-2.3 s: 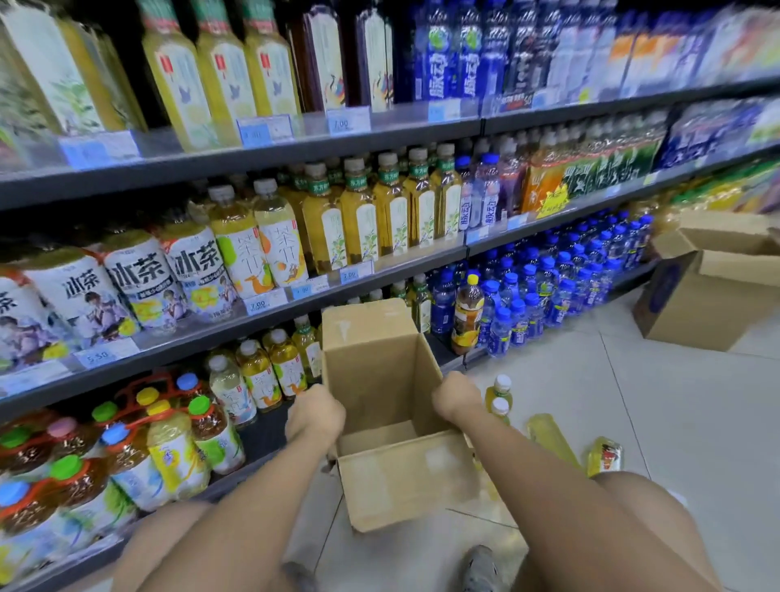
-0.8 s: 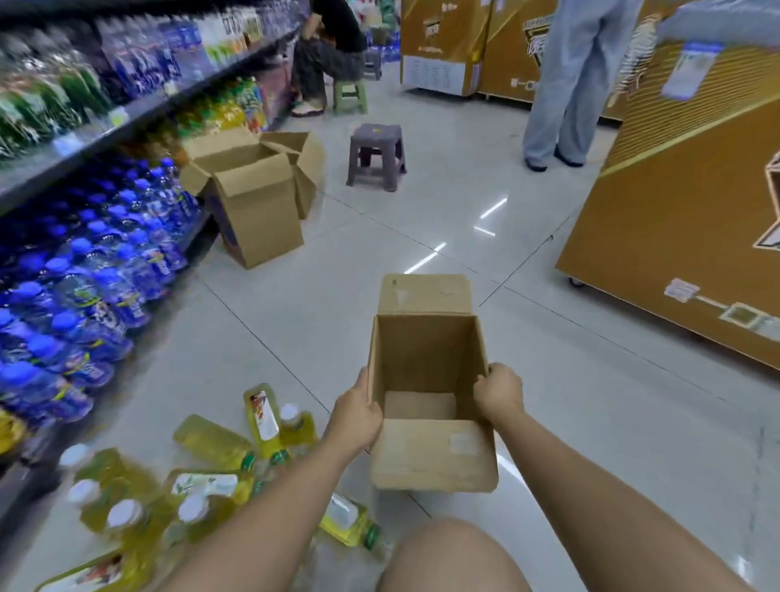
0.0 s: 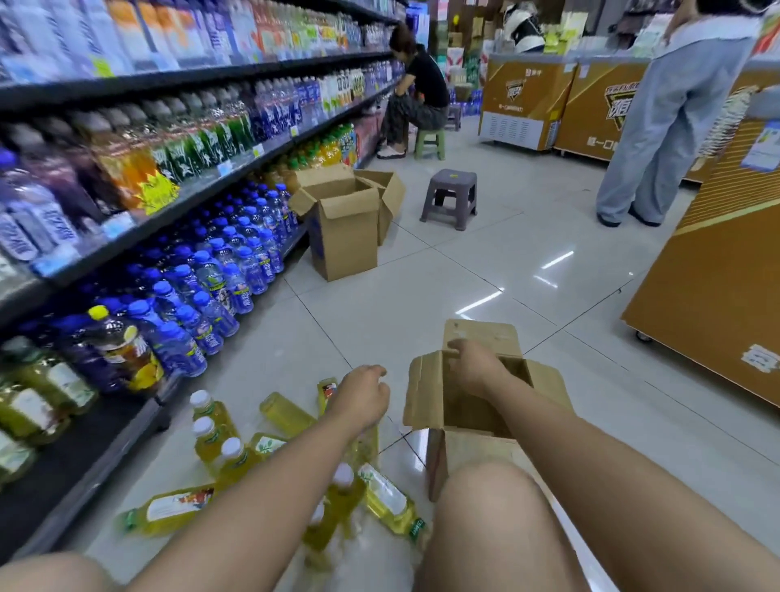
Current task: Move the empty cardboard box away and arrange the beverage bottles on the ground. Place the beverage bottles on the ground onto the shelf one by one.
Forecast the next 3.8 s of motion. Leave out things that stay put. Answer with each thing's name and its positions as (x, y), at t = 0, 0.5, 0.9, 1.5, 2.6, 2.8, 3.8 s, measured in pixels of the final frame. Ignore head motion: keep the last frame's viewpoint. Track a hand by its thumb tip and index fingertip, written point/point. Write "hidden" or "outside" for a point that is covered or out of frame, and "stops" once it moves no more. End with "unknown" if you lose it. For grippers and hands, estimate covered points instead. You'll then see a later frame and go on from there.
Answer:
yellow tea bottle, green leaf label: (319, 531) (319, 531) (317, 533) (297, 551) outside outside outside
yellow tea bottle, green leaf label: (345, 494) (345, 494) (336, 495) (329, 506) outside outside outside
left hand: (380, 382)/(382, 368) (244, 466)/(252, 458) (307, 529)/(311, 502) (283, 527)/(269, 514) outside outside outside
right hand: (453, 361)/(450, 346) (291, 434)/(283, 424) (331, 484)/(325, 476) (325, 487)/(325, 476) outside outside outside

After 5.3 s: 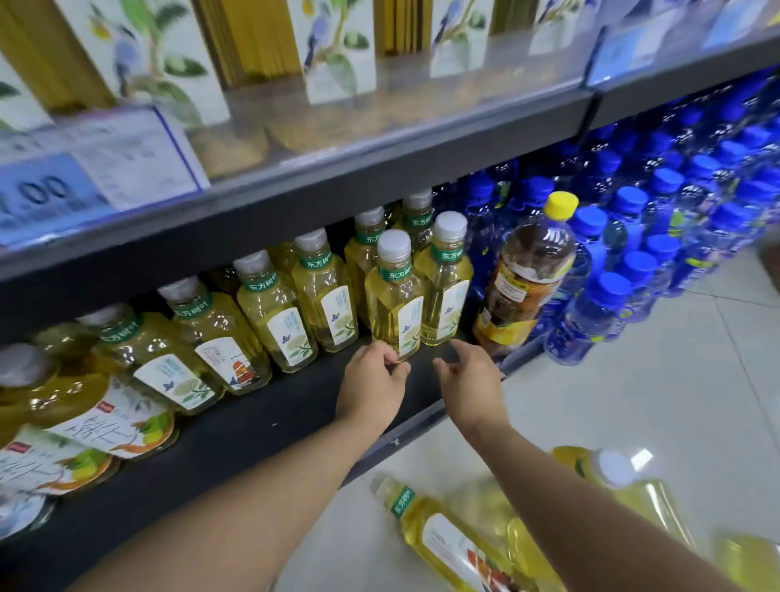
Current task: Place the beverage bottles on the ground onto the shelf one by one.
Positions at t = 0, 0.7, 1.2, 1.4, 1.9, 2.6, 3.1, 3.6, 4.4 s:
yellow tea bottle, red picture label: (451, 543) (451, 543) (462, 557) (460, 554) outside (275, 483) (258, 410) (286, 386) (299, 344)
yellow tea bottle, red picture label: (591, 470) (591, 470) (570, 485) (569, 482) (543, 464) (355, 418) (340, 382) (363, 362) (356, 331)
left hand: (404, 361)/(396, 360) (452, 546)/(433, 532) (405, 482)/(378, 488) (408, 480)/(395, 494) (421, 526)/(397, 513) (269, 379)/(252, 335) (276, 361)/(250, 319) (304, 429)/(285, 410) (378, 478)/(369, 470)
right hand: (438, 360)/(445, 345) (598, 504)/(600, 443) (567, 467)/(603, 459) (566, 465)/(599, 453) (555, 419)/(598, 430) (351, 387)/(386, 324) (334, 348)/(361, 303) (340, 405)/(379, 381) (424, 443)/(428, 424)

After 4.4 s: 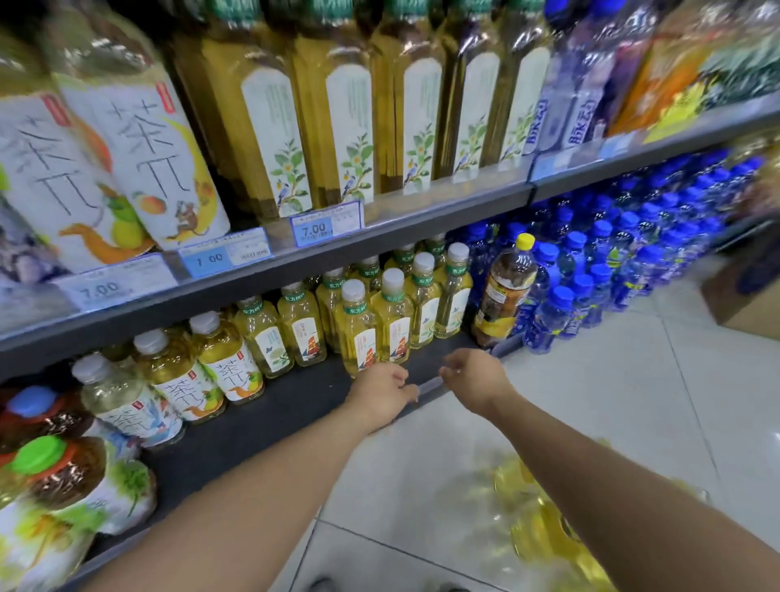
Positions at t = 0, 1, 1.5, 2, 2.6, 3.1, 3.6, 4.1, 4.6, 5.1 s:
yellow tea bottle, green leaf label: (518, 478) (535, 463) (511, 461) (371, 434) (275, 396) (280, 386) (286, 385) (284, 353) (277, 359) (277, 359)
yellow tea bottle, green leaf label: (546, 531) (546, 531) (568, 519) (448, 447) (314, 384) (316, 375) (328, 368) (326, 342) (317, 344) (317, 344)
left hand: (418, 387)/(413, 384) (575, 467)/(570, 435) (538, 445)/(517, 427) (377, 420)/(355, 398) (261, 377)/(245, 358) (281, 363)/(260, 342) (284, 414)/(273, 401) (289, 378)/(278, 379) (347, 394)/(346, 403) (711, 549)/(684, 536)
right hand: (445, 369)/(446, 364) (609, 545)/(600, 489) (589, 495)/(605, 491) (450, 425)/(472, 410) (309, 364)/(320, 339) (298, 352)/(318, 325) (314, 402)/(321, 397) (326, 371)/(331, 374) (400, 371)/(398, 375) outside

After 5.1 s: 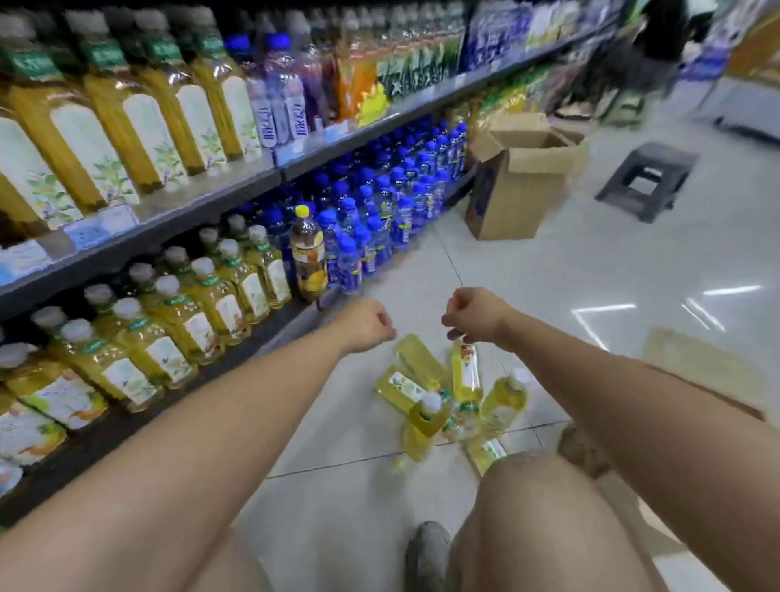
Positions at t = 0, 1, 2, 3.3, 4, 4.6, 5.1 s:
yellow tea bottle, red picture label: (424, 425) (417, 418) (227, 325) (259, 313) (268, 307) stops
yellow tea bottle, green leaf label: (503, 403) (504, 400) (268, 301) (277, 281) (295, 281) stops
yellow tea bottle, green leaf label: (486, 454) (486, 454) (486, 454) (486, 454) (486, 454) (486, 454) (505, 465)
left hand: (394, 336)/(387, 338) (417, 397)/(406, 386) (208, 311)/(203, 304) (265, 324)/(257, 329) (287, 324)/(283, 334) (419, 372)/(419, 365) (460, 426)/(463, 418)
right hand: (451, 321)/(453, 319) (512, 384)/(519, 376) (280, 284)/(279, 266) (265, 281)/(276, 271) (316, 301)/(326, 299) (468, 357)/(474, 354) (521, 501)/(527, 488)

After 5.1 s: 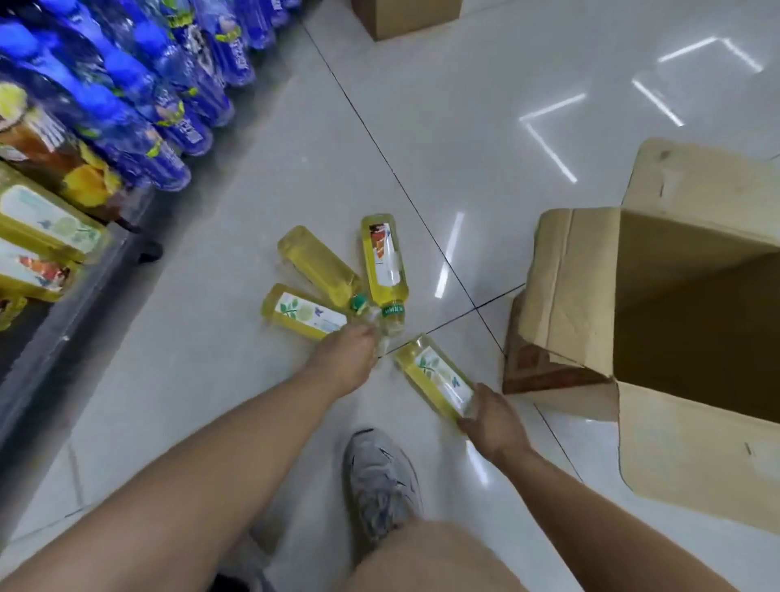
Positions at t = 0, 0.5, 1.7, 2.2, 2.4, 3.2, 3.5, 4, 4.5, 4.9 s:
yellow tea bottle, green leaf label: (310, 315) (306, 319) outside outside outside outside outside stops
yellow tea bottle, green leaf label: (439, 381) (442, 381) (56, 396) outside outside outside stops
yellow tea bottle, green collar: (322, 267) (322, 267) (322, 267) (322, 267) (322, 267) (322, 267) (322, 267) (322, 267) (322, 267) (310, 256)
left hand: (371, 353)/(376, 338) (361, 353)/(368, 341) outside outside outside outside outside (50, 325)/(43, 339) (316, 306)/(312, 310) (347, 292)/(333, 303)
right hand: (461, 419)/(468, 395) (452, 436)/(466, 419) (61, 361)/(72, 324) outside outside outside (9, 330)/(5, 296) (186, 236)/(205, 207) (365, 321)/(380, 333) (338, 307)/(343, 320)

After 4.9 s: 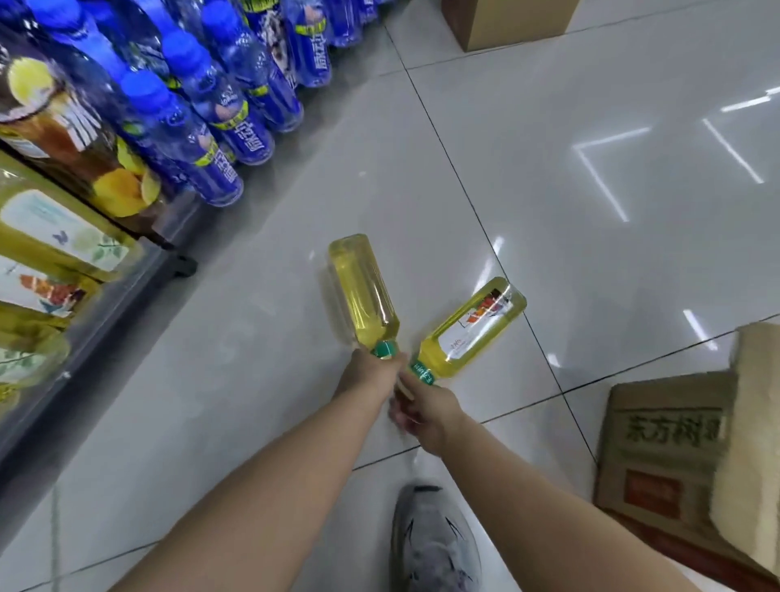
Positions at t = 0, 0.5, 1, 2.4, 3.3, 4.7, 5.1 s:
yellow tea bottle, green collar: (364, 295) (305, 306) (28, 546) outside outside outside outside
yellow tea bottle, red picture label: (470, 328) (461, 332) (175, 453) outside outside outside outside
left hand: (408, 354)/(386, 359) (274, 335)/(263, 353) outside outside outside unknown
right hand: (396, 373)/(399, 389) (420, 384)/(424, 398) (110, 441)/(147, 450) outside outside unknown

